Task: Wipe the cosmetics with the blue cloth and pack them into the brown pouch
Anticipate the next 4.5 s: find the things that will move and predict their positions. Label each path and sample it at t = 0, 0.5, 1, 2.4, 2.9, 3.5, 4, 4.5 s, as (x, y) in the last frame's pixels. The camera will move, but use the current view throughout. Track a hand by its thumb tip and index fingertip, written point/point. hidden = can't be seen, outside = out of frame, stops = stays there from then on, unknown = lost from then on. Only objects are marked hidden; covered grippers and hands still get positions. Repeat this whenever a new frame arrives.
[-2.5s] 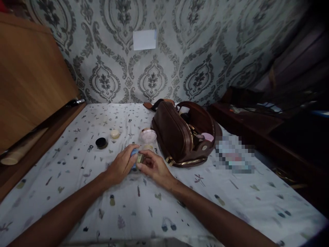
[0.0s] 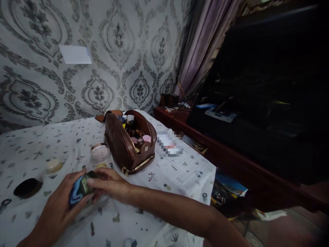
blue cloth: (77, 190) (71, 190) (81, 193) (76, 193) (128, 115) hidden hidden hidden
pale green jar with dark lid: (89, 182) (87, 186) (90, 188) (94, 168) (146, 116) (138, 127) (136, 132) (140, 131)
left hand: (88, 192)/(86, 173) (78, 188)/(82, 178) (81, 197)/(88, 180) (94, 149)/(90, 146) (125, 127)/(131, 128) (124, 128)/(126, 129) stops
right hand: (87, 183)/(89, 178) (85, 193)/(90, 177) (88, 189)/(84, 194) (90, 191)/(94, 152) (148, 122)/(146, 108) (140, 133)/(139, 119) (137, 137)/(135, 123) (142, 133)/(138, 123)

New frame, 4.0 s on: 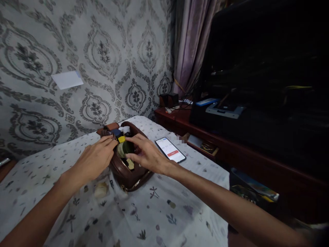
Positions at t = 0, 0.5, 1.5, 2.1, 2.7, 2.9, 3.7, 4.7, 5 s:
blue cloth: hidden hidden hidden hidden (65, 166) (66, 173) (69, 206) (48, 224) (73, 207)
amber jar with black lid: (32, 217) (32, 217) (32, 217) (32, 217) (32, 217) (32, 217) (83, 206) (78, 211) (73, 221)
left hand: (112, 147)/(118, 146) (110, 148)/(117, 144) (109, 149)/(117, 146) (110, 148)/(118, 145) (60, 159)/(67, 153) (34, 185)/(42, 181) (73, 205)/(78, 194) (40, 206)/(43, 206) (62, 218)/(73, 209)
right hand: (127, 155)/(123, 140) (131, 150)/(128, 138) (128, 148)/(125, 143) (128, 147)/(124, 146) (119, 147)/(113, 148) (97, 193)/(88, 197) (71, 227)/(71, 206) (71, 229)/(79, 205) (62, 227)/(74, 216)

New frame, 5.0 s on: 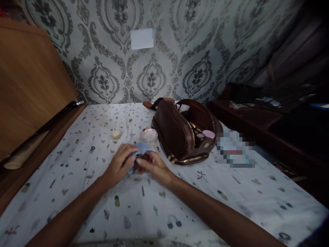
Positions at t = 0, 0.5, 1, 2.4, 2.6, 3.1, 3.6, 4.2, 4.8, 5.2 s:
blue cloth: (140, 151) (133, 161) (133, 163) (134, 168) (133, 169) (133, 168) (134, 169) stops
amber jar with black lid: (137, 161) (137, 161) (137, 161) (139, 153) (138, 154) (137, 152) (139, 155) stops
left hand: (134, 154)/(138, 152) (135, 164)/(137, 157) (134, 155)/(134, 157) (137, 157)/(139, 146) (136, 157)/(138, 150) (136, 157)/(137, 148) (136, 160)/(139, 147) (138, 162)/(138, 148) (139, 164)/(138, 150) (141, 166)/(134, 157)
right hand: (136, 161)/(136, 158) (135, 165)/(136, 164) (131, 170)/(138, 161) (137, 161)/(142, 150) (136, 164)/(140, 150) (140, 158)/(139, 146) (142, 152)/(140, 153) (142, 152)/(140, 154) (143, 151)/(140, 162) (139, 157)/(139, 154)

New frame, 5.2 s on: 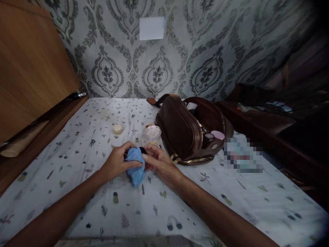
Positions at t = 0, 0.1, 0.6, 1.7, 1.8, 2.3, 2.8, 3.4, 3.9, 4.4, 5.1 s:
blue cloth: (135, 167) (135, 168) (132, 163) (127, 160) (128, 159) (136, 168) (134, 169) (134, 165) (133, 169) (132, 170) (126, 161)
amber jar with black lid: (143, 153) (144, 153) (143, 152) (139, 160) (139, 156) (142, 154) (142, 155) (143, 155) (139, 159) stops
left hand: (143, 164)/(136, 154) (142, 165)/(136, 155) (135, 147)/(134, 152) (136, 147)/(135, 145) (135, 145)/(136, 142) (141, 158)/(143, 146) (137, 154)/(143, 148) (138, 156)/(140, 143) (135, 152)/(137, 147) (135, 151)/(134, 148) (129, 145)/(130, 143)
right hand: (142, 154)/(142, 151) (142, 155)/(141, 153) (147, 152)/(141, 146) (132, 171)/(137, 153) (136, 163)/(139, 152) (142, 154)/(140, 148) (139, 159)/(139, 151) (137, 164)/(142, 148) (134, 171)/(137, 150) stops

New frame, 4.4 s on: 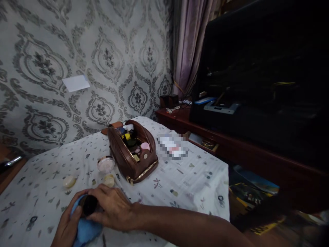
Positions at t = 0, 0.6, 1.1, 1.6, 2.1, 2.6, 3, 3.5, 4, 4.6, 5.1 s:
blue cloth: (84, 225) (78, 217) (86, 211) (84, 196) (81, 199) (84, 202) (69, 198) (85, 206) (90, 223) (91, 225) (89, 224)
amber jar with black lid: (89, 204) (88, 207) (92, 199) (95, 191) (90, 193) (96, 190) (97, 180) (88, 192) (89, 207) stops
left hand: (81, 201)/(87, 194) (74, 197)/(81, 191) (84, 202)/(88, 191) (86, 187)/(86, 181) (90, 196)/(85, 177) (90, 196)/(89, 189) (62, 188)/(69, 196) (81, 193)/(90, 182) (81, 190)/(91, 189) (82, 192)/(89, 196) (80, 190)/(88, 196)

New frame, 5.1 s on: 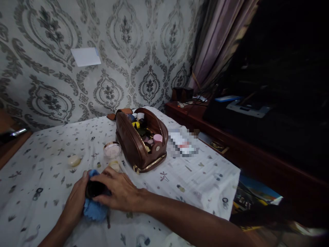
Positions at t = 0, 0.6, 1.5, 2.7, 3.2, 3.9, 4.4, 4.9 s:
blue cloth: (94, 204) (93, 207) (90, 195) (93, 200) (94, 199) (94, 201) (95, 200) (94, 204)
amber jar with black lid: (96, 189) (94, 187) (100, 186) (98, 184) (99, 181) (97, 183) (98, 182) (96, 190)
left hand: (87, 172)/(93, 178) (86, 172)/(90, 176) (87, 174)/(92, 172) (94, 175)/(94, 182) (94, 177)/(96, 175) (93, 176)/(96, 179) (93, 178)/(96, 179) (92, 180)/(88, 194)
right hand: (90, 204)/(89, 179) (90, 204)/(92, 179) (93, 200)/(95, 180) (93, 200)/(97, 176) (89, 193)/(97, 176) (92, 198)/(96, 176) (92, 190)/(96, 175) (86, 208)/(95, 174)

